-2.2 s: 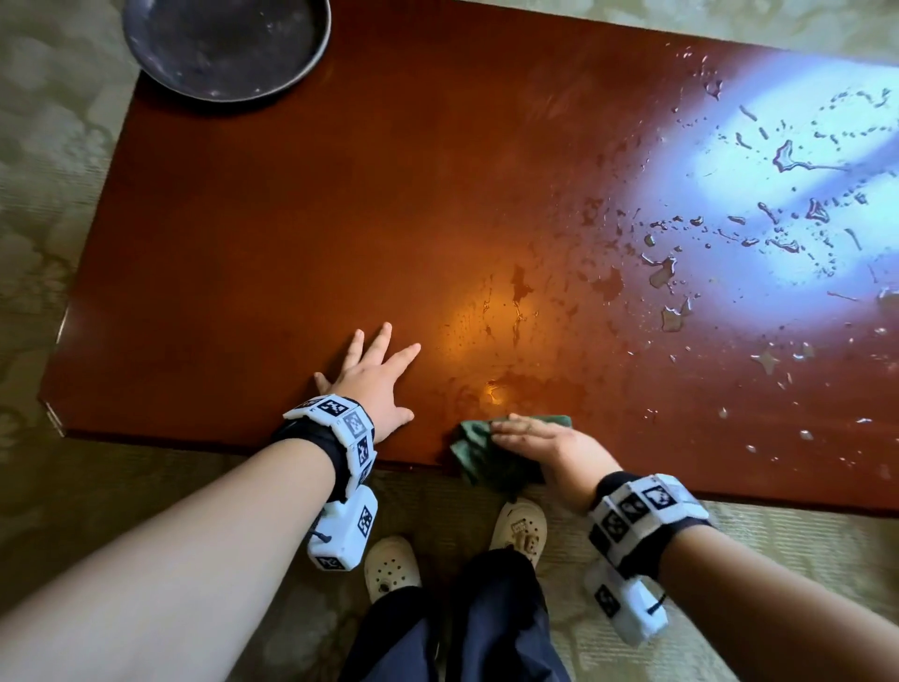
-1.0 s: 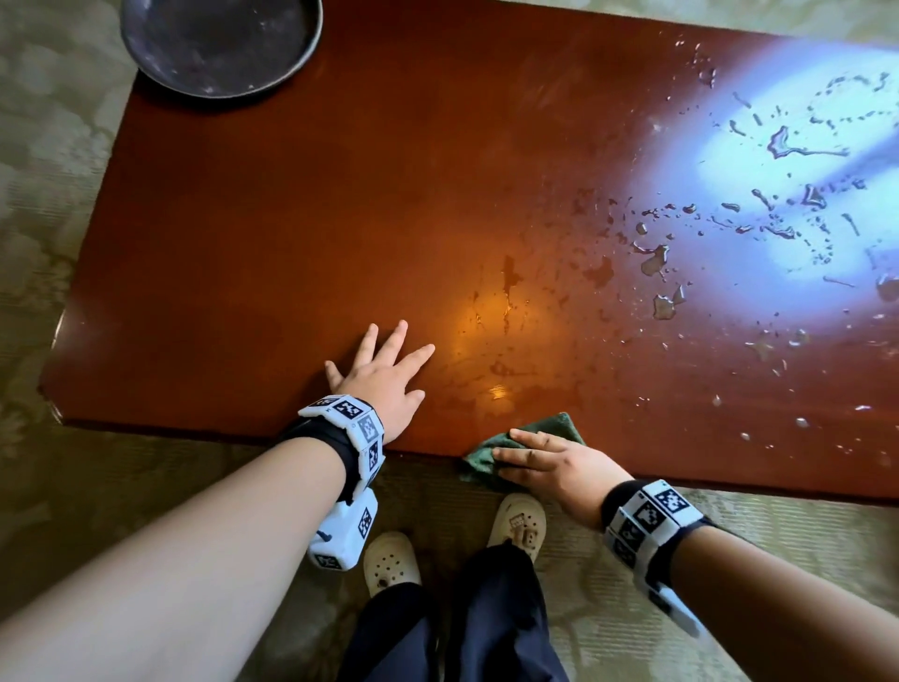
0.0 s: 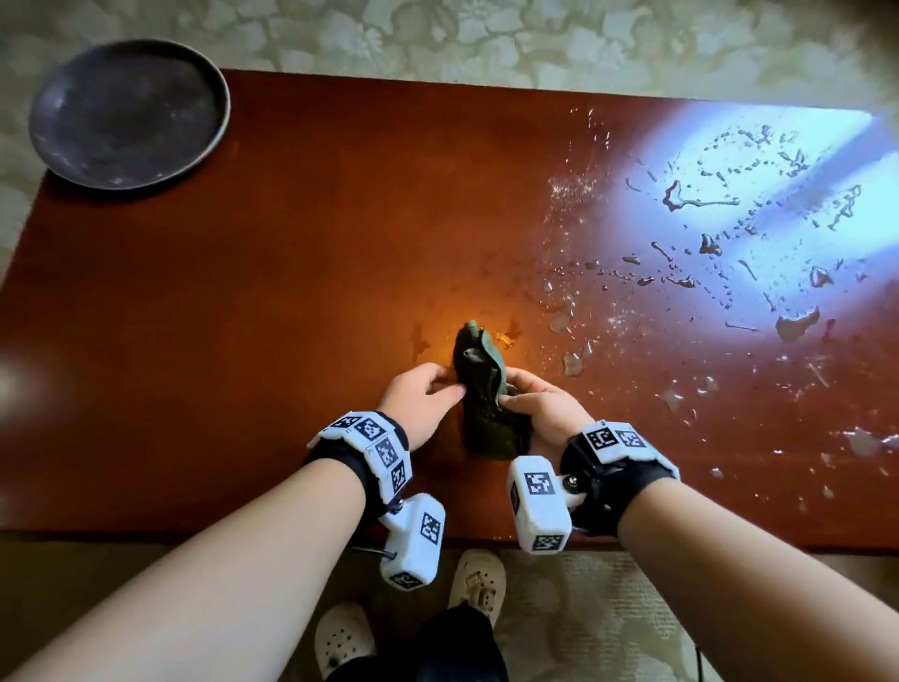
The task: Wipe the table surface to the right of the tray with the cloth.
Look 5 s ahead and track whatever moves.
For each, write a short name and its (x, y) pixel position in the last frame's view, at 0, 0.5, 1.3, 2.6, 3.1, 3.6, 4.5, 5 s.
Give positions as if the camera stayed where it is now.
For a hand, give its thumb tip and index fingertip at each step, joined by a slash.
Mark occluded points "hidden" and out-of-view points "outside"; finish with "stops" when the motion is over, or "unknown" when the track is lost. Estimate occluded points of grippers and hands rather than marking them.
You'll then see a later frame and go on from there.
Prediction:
green cloth: (487, 394) (488, 319) (488, 234) (576, 128) (575, 136) (578, 133) (596, 175) (555, 243)
left hand: (460, 387)/(460, 380) (451, 324)/(470, 298) (439, 266)/(440, 205) (500, 224)/(488, 147) (500, 224)/(486, 149) (500, 226)/(506, 158) (498, 246)/(493, 183) (501, 246)/(492, 186)
right hand: (499, 408)/(481, 380) (506, 334)/(488, 304) (488, 276)/(464, 231) (569, 135)/(563, 108) (557, 145)/(577, 133) (591, 142)/(570, 118) (611, 179)/(584, 165) (573, 264)/(530, 246)

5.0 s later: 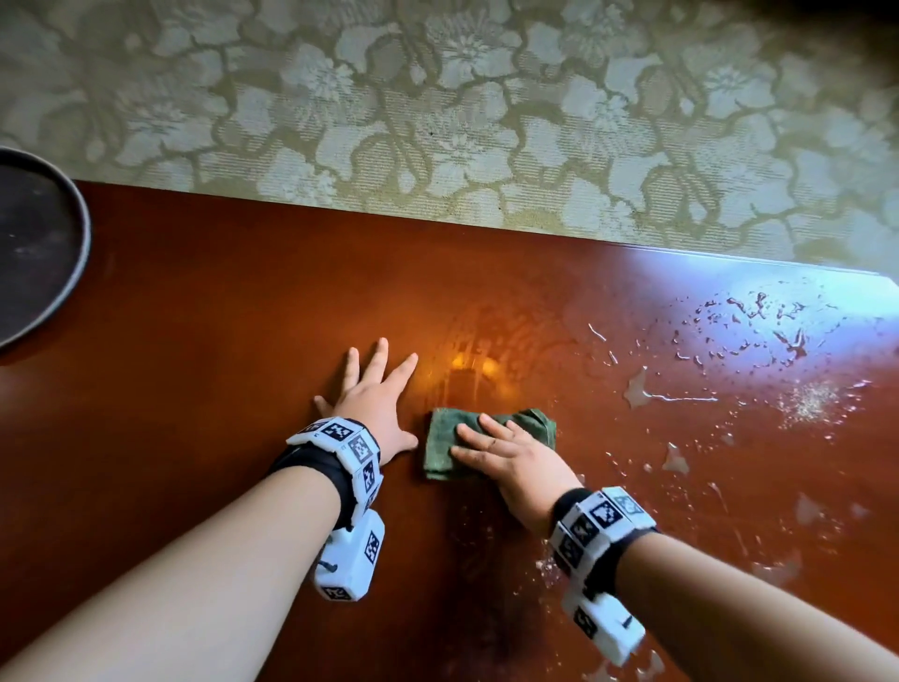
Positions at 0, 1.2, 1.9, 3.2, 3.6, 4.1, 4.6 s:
green cloth: (485, 443) (518, 399) (488, 480) (479, 376) (450, 559) (523, 449) (493, 587)
left hand: (416, 443)/(417, 356) (410, 497)/(422, 387) (388, 530)/(382, 419) (371, 587)/(378, 471) (369, 587)/(379, 472) (414, 609)/(425, 492) (403, 608)/(424, 497)
right hand: (503, 474)/(453, 447) (549, 390)/(518, 372) (504, 505)/(451, 477) (504, 396)/(480, 367) (486, 616)/(428, 592) (565, 464)/(526, 436) (510, 614)/(467, 579)

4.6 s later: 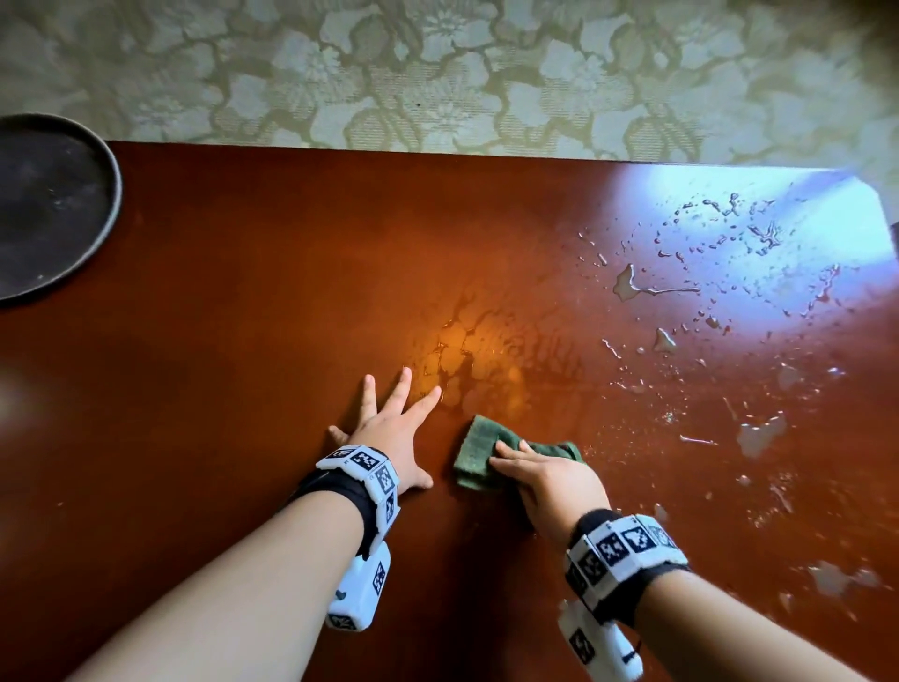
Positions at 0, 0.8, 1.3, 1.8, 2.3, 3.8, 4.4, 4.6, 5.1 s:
green cloth: (508, 457) (479, 445) (514, 407) (438, 506) (494, 420) (453, 639) (521, 488) (483, 603) (497, 491)
left hand: (430, 483)/(440, 391) (396, 507)/(406, 408) (372, 546)/(377, 441) (370, 551)/(371, 434) (372, 546)/(367, 440) (366, 623)/(361, 500) (369, 643)/(367, 511) (370, 642)/(367, 512) (372, 669)/(371, 547)
right hand: (526, 477)/(485, 452) (486, 478)/(451, 449) (523, 421)/(505, 396) (459, 532)/(415, 515) (534, 424)/(496, 403) outside (527, 528)/(505, 487) (497, 640)/(460, 618) (521, 513)/(498, 481)

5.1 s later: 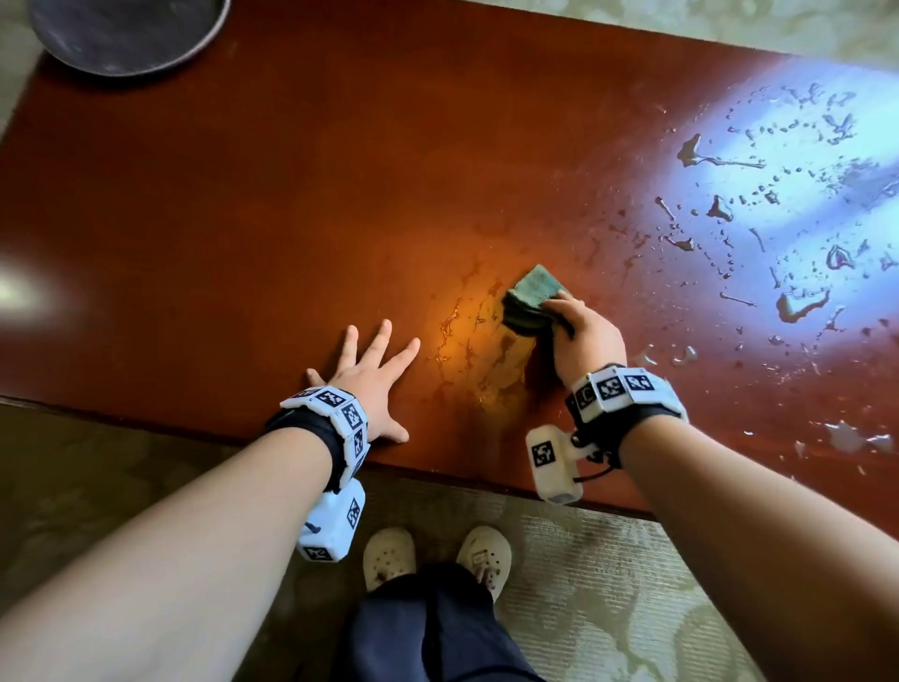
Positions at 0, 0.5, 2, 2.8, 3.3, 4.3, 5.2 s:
green cloth: (541, 305) (441, 428) (566, 472) (583, 187) (605, 90) (635, 49) (596, 89)
left hand: (404, 440)/(416, 344) (379, 435)/(391, 344) (509, 402)/(514, 320) (538, 244)/(529, 177) (576, 167)/(560, 88) (605, 164)/(590, 96) (552, 148)/(518, 83)
right hand: (561, 325)/(543, 298) (461, 465)/(416, 452) (571, 492)/(544, 493) (594, 203)/(560, 176) (600, 119)/(587, 79) (633, 76)/(619, 39) (613, 100)/(576, 96)

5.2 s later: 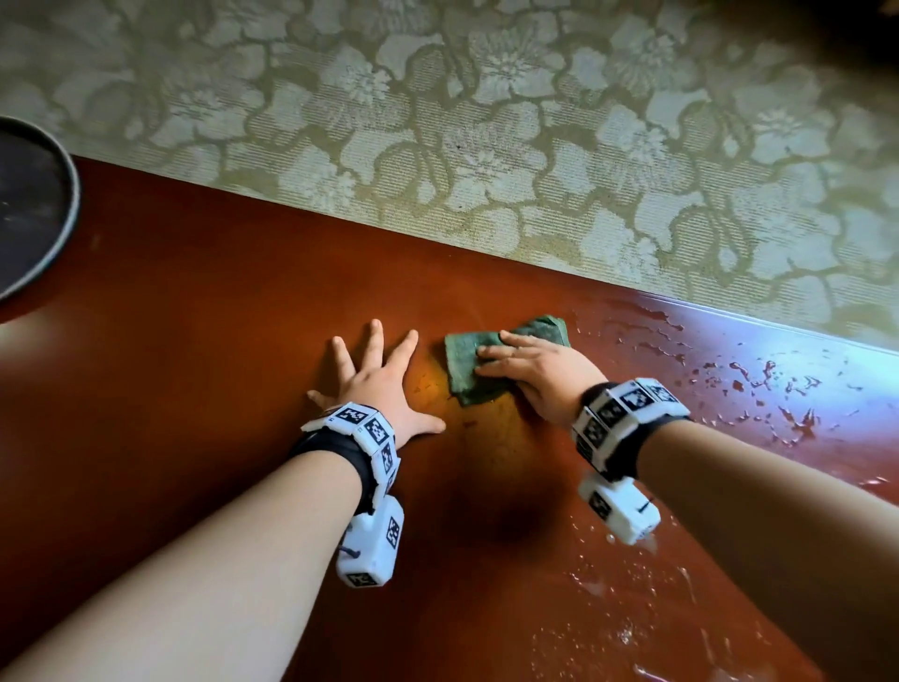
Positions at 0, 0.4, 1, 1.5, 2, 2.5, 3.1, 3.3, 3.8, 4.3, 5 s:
green cloth: (501, 359) (623, 381) (605, 452) (655, 317) (559, 423) (648, 372) (602, 524) (614, 525) (645, 321) (583, 522) (639, 462)
left hand: (444, 426)/(414, 333) (506, 463)/(509, 385) (524, 447)/(530, 372) (523, 443)/(516, 356) (515, 468)/(506, 360) (510, 507)/(510, 384) (510, 505)/(514, 392) (512, 504)/(514, 404) (500, 505)/(482, 388) (497, 502)/(484, 389) (496, 541)/(498, 428)
right hand: (522, 374)/(477, 365) (667, 383)/(627, 361) (628, 476)/(575, 457) (682, 344)/(658, 304) (569, 457)/(523, 424) (695, 381)/(654, 349) (624, 554)/(572, 524) (659, 511)/(606, 484) (635, 361)/(635, 301) (604, 543)/(556, 544) (637, 501)/(611, 449)

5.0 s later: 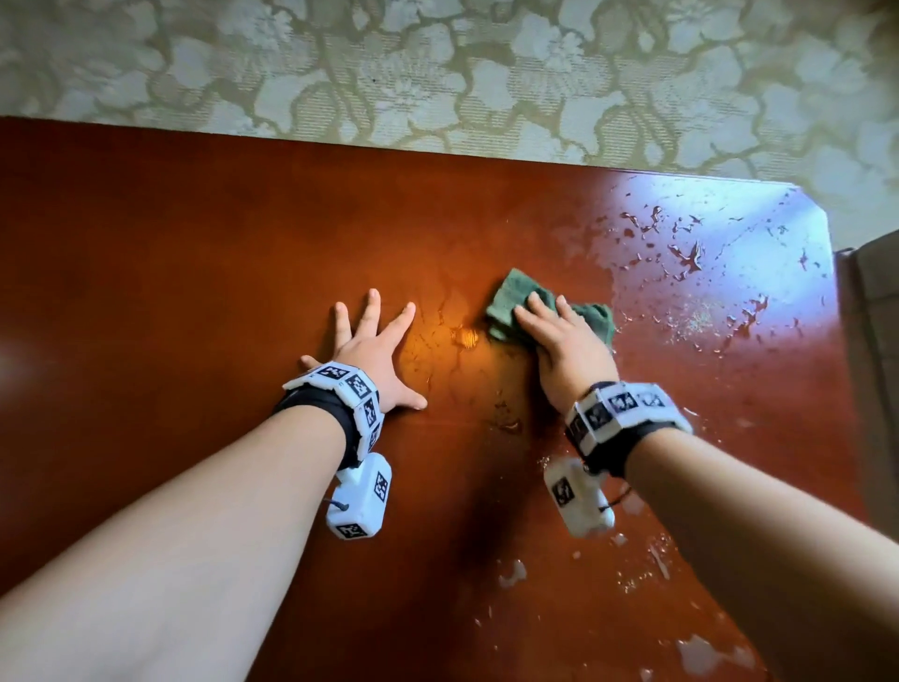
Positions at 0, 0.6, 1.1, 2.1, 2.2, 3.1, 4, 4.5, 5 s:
green cloth: (541, 312) (527, 305) (463, 461) (485, 543) (487, 562) (448, 634) (440, 563) (530, 483) (455, 667)
left hand: (422, 406)/(412, 308) (400, 465)/(401, 369) (397, 477)/(395, 378) (403, 547)/(405, 433) (394, 571)/(402, 453) (377, 617)/(389, 489) (373, 634)/(356, 510) (374, 681)/(363, 536) (373, 680)/(361, 538)
right hand: (543, 347)/(517, 307) (563, 303)/(528, 279) (488, 488)/(439, 489) (512, 596)/(458, 558) (521, 612)/(463, 594) (483, 660)/(431, 657) (470, 601)/(415, 586) (554, 530)/(511, 467) outside/(436, 671)

